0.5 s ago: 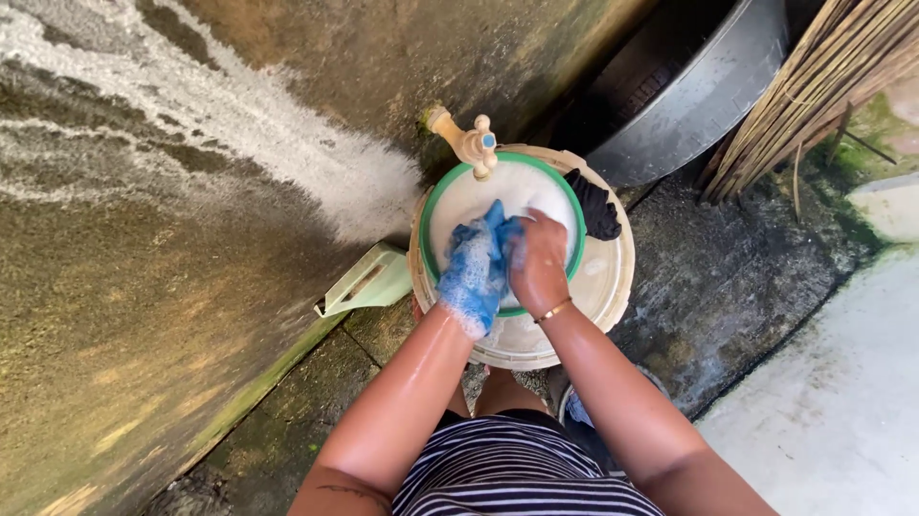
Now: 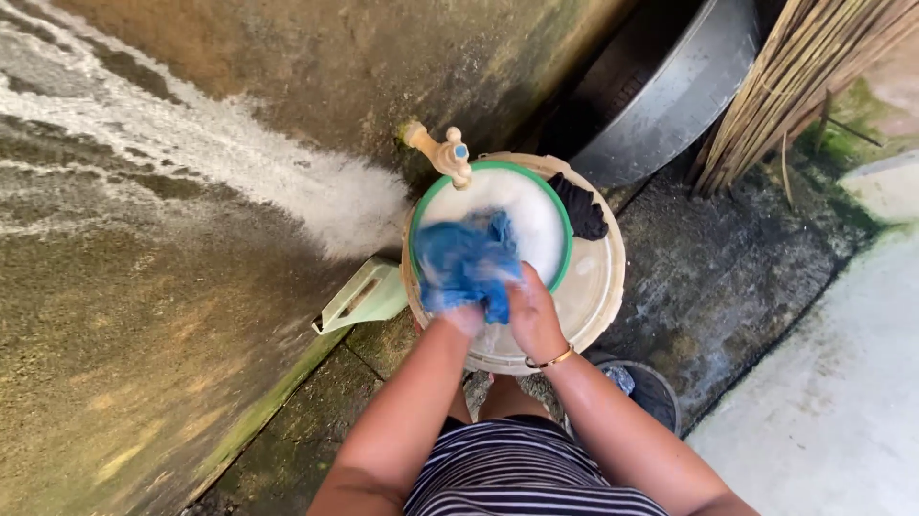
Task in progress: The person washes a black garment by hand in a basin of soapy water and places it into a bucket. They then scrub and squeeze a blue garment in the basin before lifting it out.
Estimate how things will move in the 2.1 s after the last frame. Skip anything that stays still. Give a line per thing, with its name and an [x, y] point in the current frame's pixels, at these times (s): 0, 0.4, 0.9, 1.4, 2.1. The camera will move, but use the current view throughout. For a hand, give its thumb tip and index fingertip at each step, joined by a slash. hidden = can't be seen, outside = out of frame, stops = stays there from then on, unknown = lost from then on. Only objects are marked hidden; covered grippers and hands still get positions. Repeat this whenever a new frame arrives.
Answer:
blue garment: [467, 264] [462, 269] [456, 280] [453, 298] [459, 294]
left hand: [530, 243]/[537, 241] [501, 226]/[521, 233] [444, 228]/[468, 225] [460, 275]/[481, 279] [431, 303]/[450, 301]
right hand: [508, 283]/[494, 264] [517, 281]/[497, 266] [495, 271]/[498, 265] [456, 287]/[468, 295] [419, 361]/[449, 335]

